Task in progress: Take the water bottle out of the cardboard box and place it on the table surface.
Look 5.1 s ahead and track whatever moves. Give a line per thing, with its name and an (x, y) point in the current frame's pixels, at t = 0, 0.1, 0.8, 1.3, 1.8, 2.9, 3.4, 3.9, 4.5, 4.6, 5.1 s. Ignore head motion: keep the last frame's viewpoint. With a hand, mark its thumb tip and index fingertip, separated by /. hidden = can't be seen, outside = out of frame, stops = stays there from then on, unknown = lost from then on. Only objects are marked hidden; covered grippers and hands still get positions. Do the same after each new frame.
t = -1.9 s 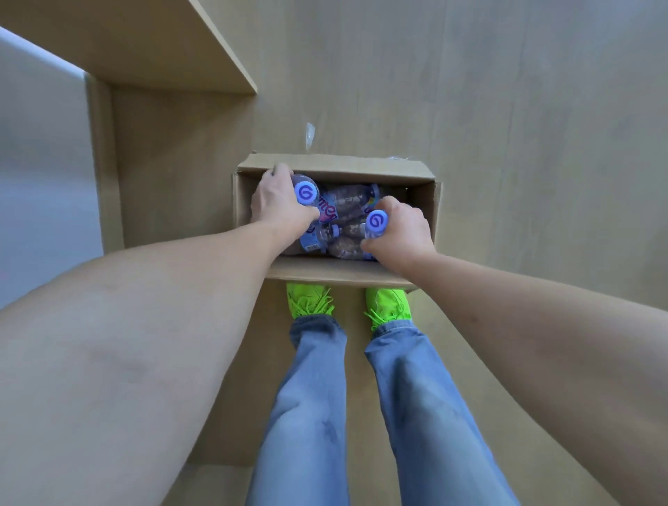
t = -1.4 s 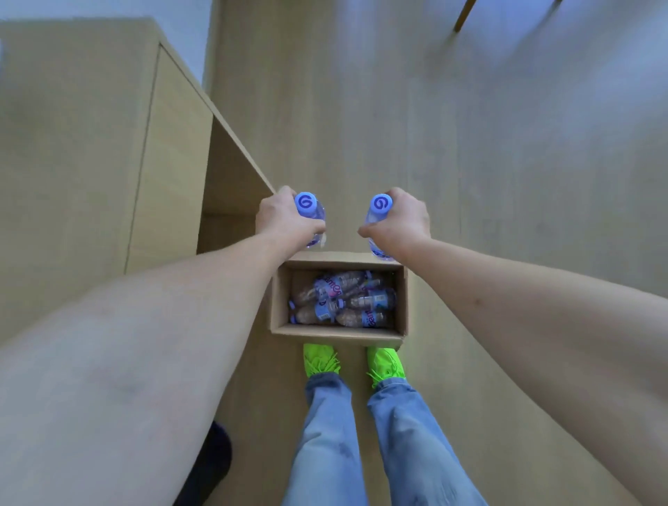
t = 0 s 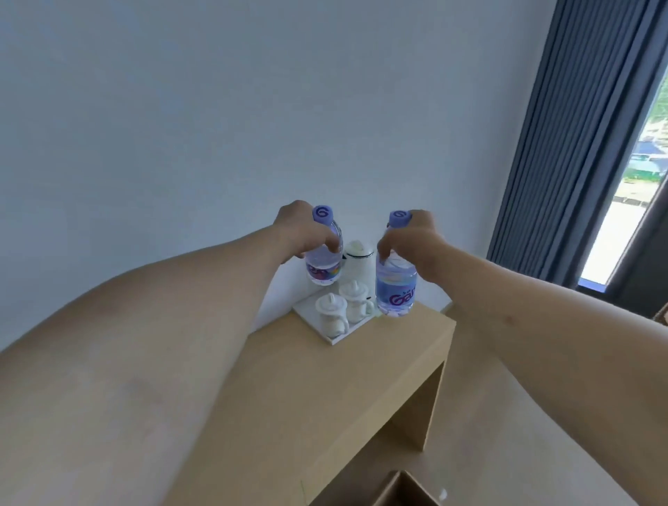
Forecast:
clear water bottle with blue cap: (324, 250) (298, 259) (142, 363) (125, 416) (147, 442) stops
clear water bottle with blue cap: (396, 269) (369, 278) (219, 339) (184, 379) (185, 399) stops
clear water bottle with blue cap: hidden hidden (98, 381) (98, 381) (98, 381) (112, 372) (111, 370) (116, 372) stops
left hand: (340, 250)/(323, 235) (313, 259)/(294, 245) (137, 353)/(114, 347) (125, 399)/(100, 400) (145, 421)/(138, 415) (110, 358)/(106, 352) (114, 357)/(95, 362) (115, 355)/(102, 359) stops
right hand: (381, 257)/(388, 238) (354, 270)/(358, 252) (196, 331)/(197, 314) (158, 379)/(164, 358) (167, 404)/(168, 384) (140, 337)/(150, 335) (144, 339)/(153, 335) (136, 343)/(154, 331) (150, 333)/(149, 336) (144, 341)/(149, 337) (141, 343)/(154, 334)

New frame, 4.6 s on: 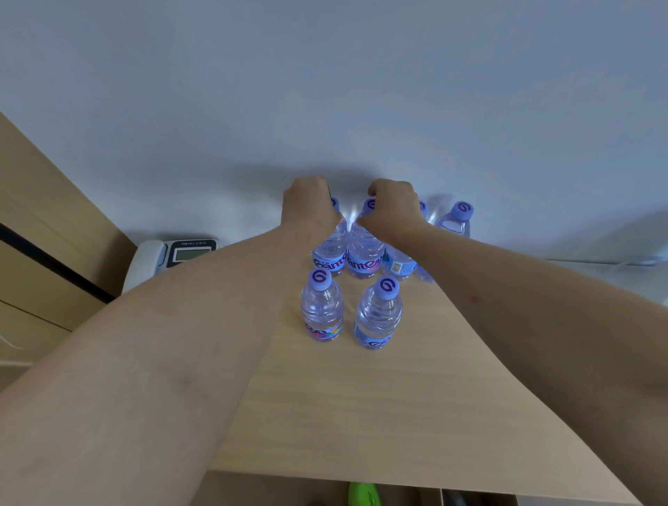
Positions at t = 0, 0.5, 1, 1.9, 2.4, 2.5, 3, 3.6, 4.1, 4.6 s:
clear water bottle with blue cap: (331, 241) (332, 240) (332, 241) (327, 211) stops
clear water bottle with blue cap: (365, 243) (366, 242) (366, 243) (379, 257) stops
clear water bottle with blue cap: (400, 259) (400, 259) (400, 259) (400, 259) (460, 243) (458, 242) (451, 244) (450, 244) (445, 244) (444, 243)
clear water bottle with blue cap: (455, 225) (455, 225) (455, 225) (444, 248) (442, 247) (443, 247) (444, 247) (453, 246) (449, 247) (445, 246)
left hand: (334, 210)/(324, 203) (336, 211)/(325, 203) (336, 212)/(324, 204) (406, 209)/(419, 194) (406, 211)/(418, 213) (414, 210)/(416, 207) (425, 211)/(415, 205) (421, 213)/(417, 206) (428, 213)/(415, 211) (422, 214)/(407, 210)
right hand: (367, 213)/(374, 212) (363, 214)/(383, 215) (370, 214)/(382, 218) (447, 202)/(469, 208) (450, 211)/(473, 212) (449, 211)/(473, 211) (454, 212)/(474, 210) (461, 211)/(485, 212) (447, 218)/(463, 210) (461, 217)/(449, 208)

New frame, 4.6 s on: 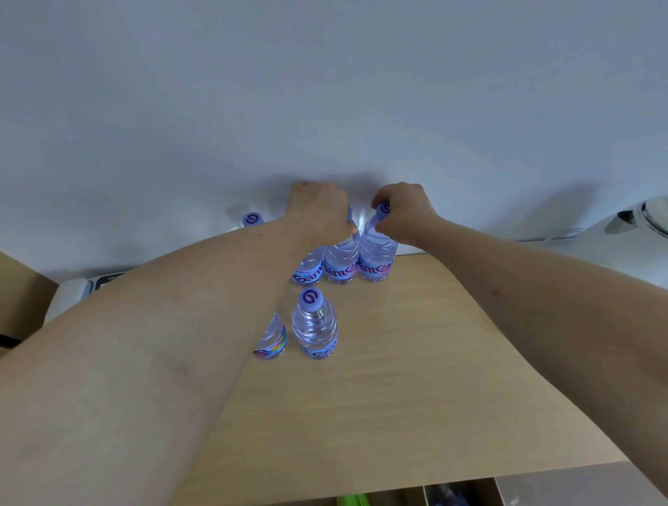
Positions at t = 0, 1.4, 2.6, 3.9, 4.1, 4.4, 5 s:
clear water bottle with blue cap: (271, 336) (271, 336) (240, 350) (203, 383) (203, 383) (203, 383) hidden
clear water bottle with blue cap: (314, 324) (314, 324) (300, 348) (276, 337) (276, 337) (276, 337) hidden
left hand: (347, 218)/(328, 217) (343, 226)/(328, 218) (249, 348)/(252, 305) (307, 281)/(320, 258) (397, 331)/(414, 299) (614, 481)/(659, 437) outside
right hand: (385, 217)/(375, 208) (382, 222)/(381, 213) (302, 342)/(298, 297) (343, 315)/(365, 275) (422, 364)/(462, 303) outside outside

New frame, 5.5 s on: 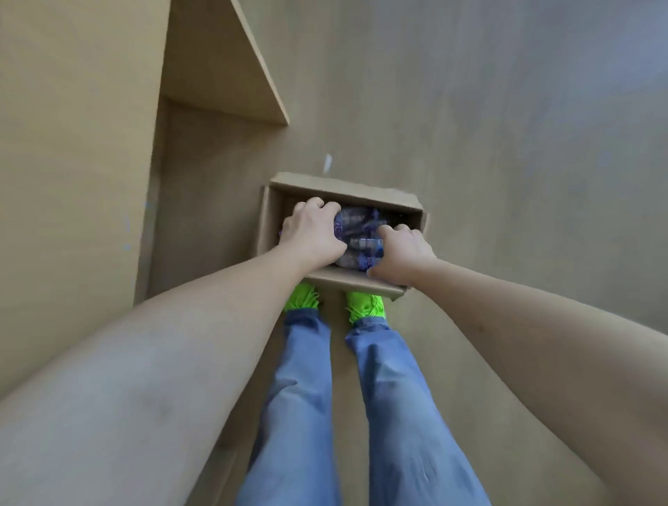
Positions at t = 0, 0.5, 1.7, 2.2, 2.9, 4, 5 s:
clear water bottle with blue cap: (351, 219) (347, 221) (341, 216) (354, 99) hidden hidden outside
clear water bottle with blue cap: (366, 244) (370, 239) (381, 237) (432, 139) hidden hidden outside
left hand: (343, 242)/(338, 210) (346, 236)/(341, 209) (334, 243)/(324, 209) (383, 165)/(337, 73) unknown
right hand: (369, 270)/(381, 239) (362, 255)/(370, 234) (372, 248)/(384, 227) (415, 163)/(447, 118) unknown

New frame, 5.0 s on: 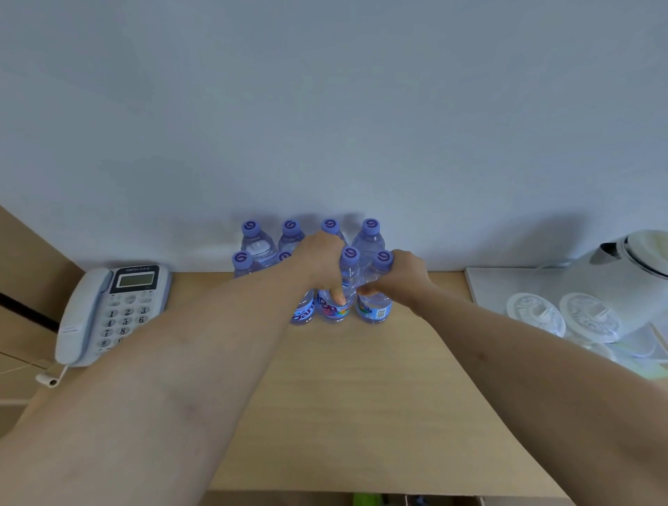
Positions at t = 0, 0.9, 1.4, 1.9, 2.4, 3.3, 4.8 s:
clear water bottle with blue cap: (244, 265) (244, 265) (243, 301) (236, 298) (240, 299) (243, 303) (238, 259)
clear water bottle with blue cap: (301, 300) (301, 300) (291, 292) (295, 291) (295, 291) (292, 297) (285, 298)
clear water bottle with blue cap: (339, 286) (331, 298) stops
clear water bottle with blue cap: (376, 289) (368, 303) stops
left hand: (349, 305)/(338, 267) (328, 272)/(329, 239) (251, 271)/(256, 245) (253, 268)/(231, 255) (235, 269)/(229, 268) (250, 267)/(238, 263) (282, 259)/(286, 246)
right hand: (360, 291)/(379, 276) (348, 253)/(366, 222) (289, 261)/(294, 235) (285, 268)/(291, 253) (286, 271)/(290, 255) (275, 264)/(294, 258) (332, 266)/(339, 269)

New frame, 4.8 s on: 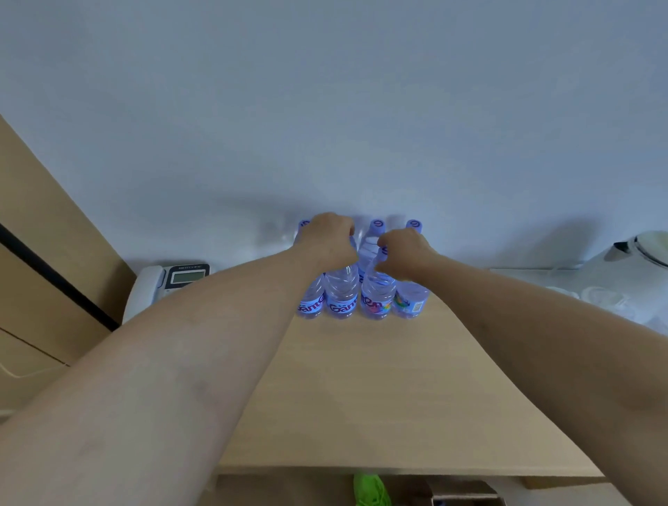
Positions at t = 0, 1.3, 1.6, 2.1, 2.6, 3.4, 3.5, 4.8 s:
clear water bottle with blue cap: (341, 288) (353, 286) (360, 283) stops
clear water bottle with blue cap: (379, 287) (378, 286) (377, 284) (379, 286) (378, 286) (379, 286) (379, 286) (383, 270)
clear water bottle with blue cap: (411, 296) (411, 296) (414, 288) (411, 287) (411, 286) (412, 286) (412, 286) (420, 267)
left hand: (345, 251)/(346, 241) (347, 263)/(350, 254) (380, 270)/(378, 245) (385, 272)/(384, 255) (387, 271)/(384, 255) (387, 272)/(384, 255) (387, 272)/(383, 256) (457, 318)/(467, 294)
right hand: (386, 258)/(394, 260) (365, 258)/(378, 253) (415, 251)/(425, 250) (412, 262)/(422, 257) (407, 265)/(421, 250) (414, 266)/(424, 254) (414, 267)/(421, 260) (509, 365)/(527, 325)

